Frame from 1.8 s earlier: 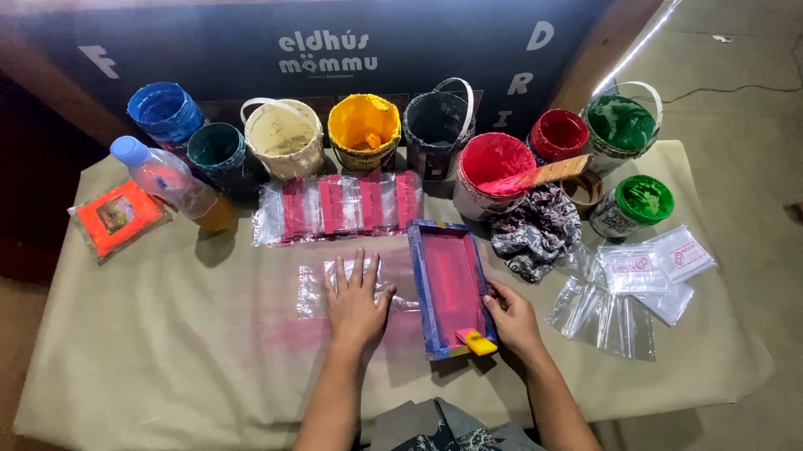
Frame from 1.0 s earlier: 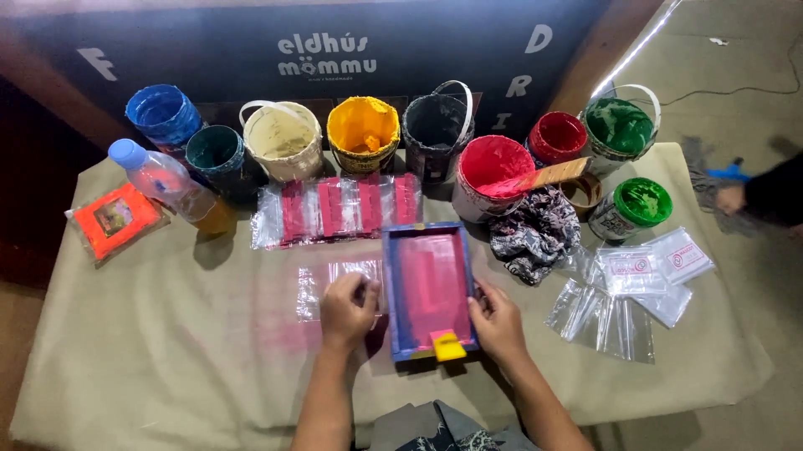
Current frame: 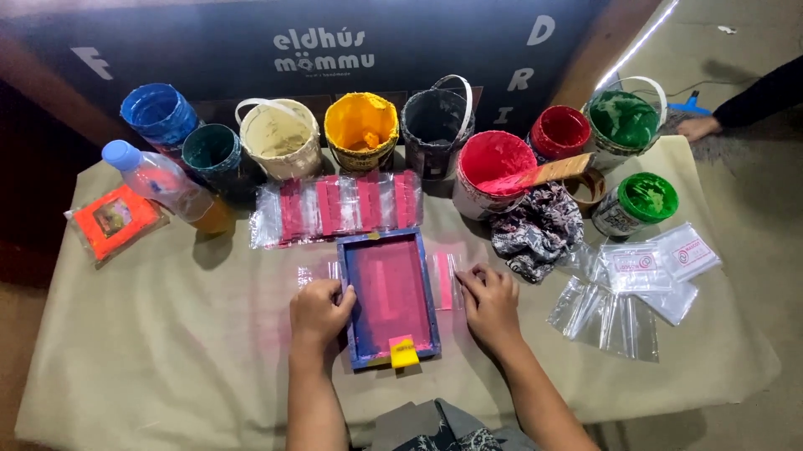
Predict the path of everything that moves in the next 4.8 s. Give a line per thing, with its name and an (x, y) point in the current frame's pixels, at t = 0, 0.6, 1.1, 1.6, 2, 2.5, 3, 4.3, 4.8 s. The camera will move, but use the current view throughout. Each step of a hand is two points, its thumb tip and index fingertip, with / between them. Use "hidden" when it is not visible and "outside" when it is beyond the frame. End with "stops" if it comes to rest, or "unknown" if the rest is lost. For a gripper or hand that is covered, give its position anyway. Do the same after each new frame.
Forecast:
blue screen printing frame with pink mesh: (389, 297) (391, 296) (400, 294) stops
small yellow squeegee: (404, 353) (406, 350) (411, 351) (413, 344) (413, 344) (413, 344) (413, 344) (414, 343) (414, 293)
left hand: (352, 289)/(336, 307) (354, 288)/(338, 306) (364, 284)/(348, 301) (368, 279)/(355, 295) (368, 279)/(356, 295) (361, 278)/(351, 294) (367, 278)/(355, 294) (363, 277)/(350, 295) (362, 276)/(362, 256)
right hand: (465, 289)/(458, 278) (467, 289)/(459, 274) (458, 299)/(447, 288) (452, 300)/(443, 287) (452, 300)/(444, 285) (450, 304)/(438, 287) (452, 303)/(441, 287) (425, 347)/(417, 326) (413, 300)/(408, 295)

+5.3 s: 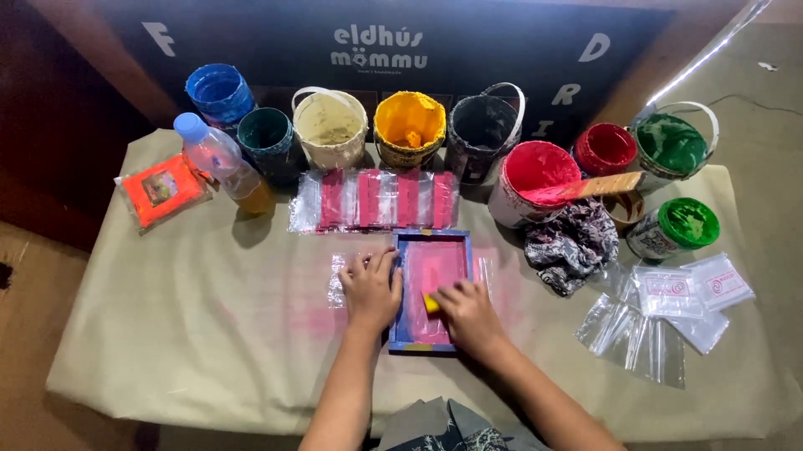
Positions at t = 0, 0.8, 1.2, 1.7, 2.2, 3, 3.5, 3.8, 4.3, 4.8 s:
small yellow squeegee: (433, 303) (437, 295) (447, 297) (448, 285) (423, 324) (436, 323) (440, 314) (442, 307) (429, 294) (445, 272)
right hand: (441, 309)/(430, 297) (443, 302)/(435, 292) (457, 304)/(450, 299) (461, 304)/(454, 291) (425, 333)/(426, 337) (450, 330)/(437, 320) (449, 323)/(436, 312) (453, 315)/(440, 305) (439, 299)/(425, 290) (456, 278)/(446, 269)

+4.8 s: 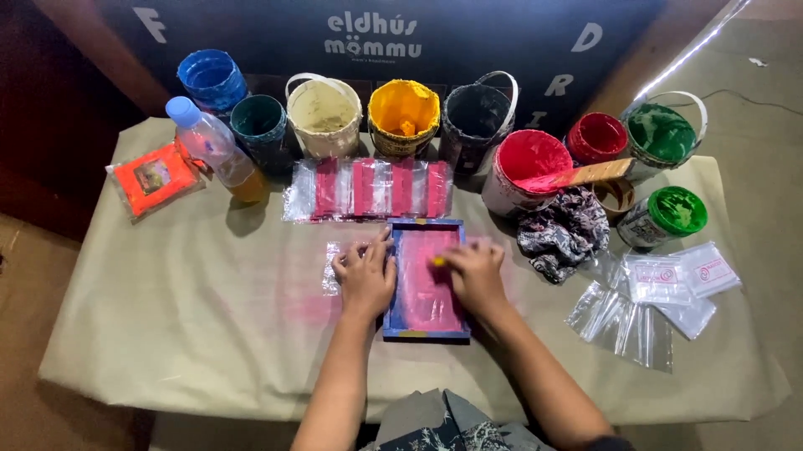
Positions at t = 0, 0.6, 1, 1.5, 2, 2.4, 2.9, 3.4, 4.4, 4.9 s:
small yellow squeegee: (440, 261) (436, 325) (413, 234) (419, 326) (422, 254) (430, 314) (433, 278) (446, 245) (446, 232) (445, 307)
right hand: (452, 267)/(441, 257) (445, 330)/(434, 316) (420, 236)/(412, 232) (426, 329)/(418, 322) (431, 257)/(420, 252) (441, 317)/(424, 312) (443, 285)/(430, 275) (454, 250)/(447, 246) (455, 235)/(447, 230) (460, 318)/(446, 304)

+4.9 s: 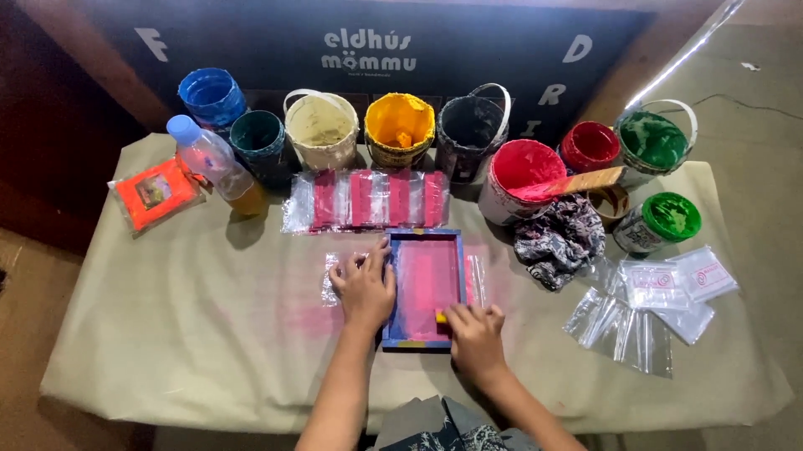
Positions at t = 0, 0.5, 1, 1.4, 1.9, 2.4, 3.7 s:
small yellow squeegee: (443, 317) (443, 285) (425, 304) (442, 254) (432, 319) (433, 247) (426, 321)
right hand: (458, 327)/(444, 315) (445, 291)/(441, 288) (430, 312)/(421, 301) (448, 259)/(444, 254) (445, 325)/(433, 312) (441, 253)/(432, 246) (432, 324)/(420, 316)

